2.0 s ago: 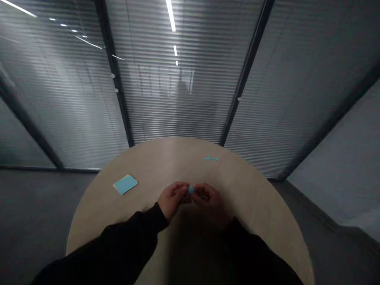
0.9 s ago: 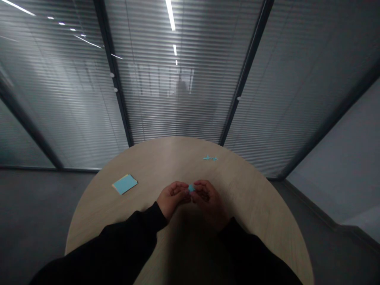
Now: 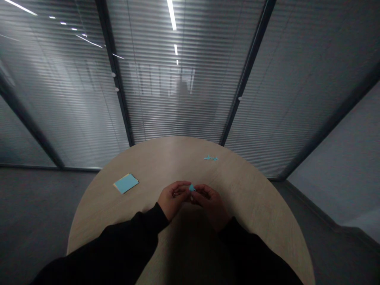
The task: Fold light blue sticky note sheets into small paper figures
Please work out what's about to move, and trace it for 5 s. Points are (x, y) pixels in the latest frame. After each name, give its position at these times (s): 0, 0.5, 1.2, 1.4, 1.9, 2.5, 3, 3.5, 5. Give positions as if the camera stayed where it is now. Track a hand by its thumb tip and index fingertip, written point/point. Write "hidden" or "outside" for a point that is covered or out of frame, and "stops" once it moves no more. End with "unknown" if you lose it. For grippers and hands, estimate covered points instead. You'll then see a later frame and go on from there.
left hand: (192, 192)/(190, 185) (191, 192)/(191, 184) (191, 194)/(190, 188) (192, 195)/(191, 187) (190, 193)/(192, 185) (193, 194)/(190, 191) (194, 195)/(192, 195) (192, 190)/(190, 192) (190, 188)/(189, 187)

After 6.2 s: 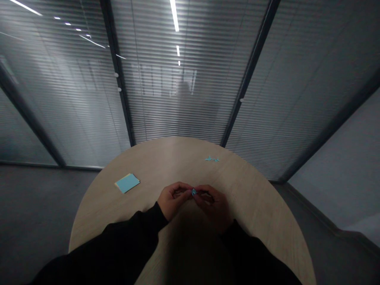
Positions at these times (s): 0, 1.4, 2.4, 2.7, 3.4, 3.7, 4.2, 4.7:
left hand: (192, 192)/(192, 190) (195, 195)/(192, 189) (194, 194)/(189, 186) (194, 194)/(189, 188) (192, 191)/(191, 189) (192, 192)/(192, 189) (193, 191)/(183, 192) (193, 193)/(186, 192)

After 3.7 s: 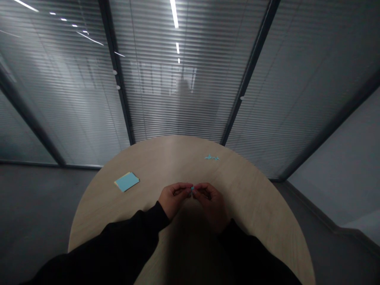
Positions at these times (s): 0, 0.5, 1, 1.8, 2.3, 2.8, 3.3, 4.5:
left hand: (192, 190)/(192, 187) (193, 190)/(183, 191) (193, 192)/(186, 191) (194, 194)/(193, 192) (192, 190)/(190, 189) stops

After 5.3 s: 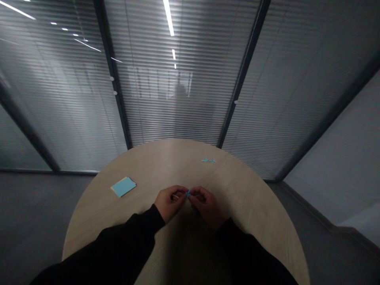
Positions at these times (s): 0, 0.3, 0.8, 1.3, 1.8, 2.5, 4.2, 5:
small folded light blue paper figure: (188, 194) (188, 195) (188, 195) (188, 195) (187, 194) (187, 193) hidden (218, 161)
left hand: (185, 196)/(188, 193) (185, 200)/(189, 192) (185, 198)/(190, 193) (183, 196)/(187, 194) (187, 196)/(185, 187) (188, 196)/(184, 185) (185, 192)/(187, 193) (186, 195)/(188, 196)

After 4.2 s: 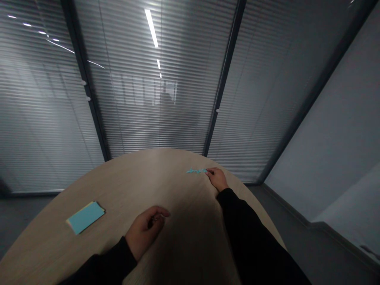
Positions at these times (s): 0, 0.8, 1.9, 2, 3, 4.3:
left hand: (166, 217)/(168, 216) (166, 221)/(170, 221) (166, 224)/(170, 225) (167, 224)/(170, 225) (166, 225)/(170, 226) (159, 223)/(165, 210)

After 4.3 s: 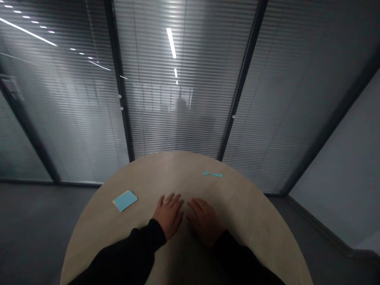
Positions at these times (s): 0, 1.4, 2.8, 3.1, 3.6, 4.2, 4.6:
left hand: (181, 211)/(185, 202) (185, 229)/(187, 211) (180, 237)/(173, 240) (179, 236)/(177, 237) (181, 224)/(181, 206) (144, 201)/(146, 197) (134, 201)/(134, 201)
right hand: (189, 214)/(188, 204) (188, 231)/(188, 211) unknown

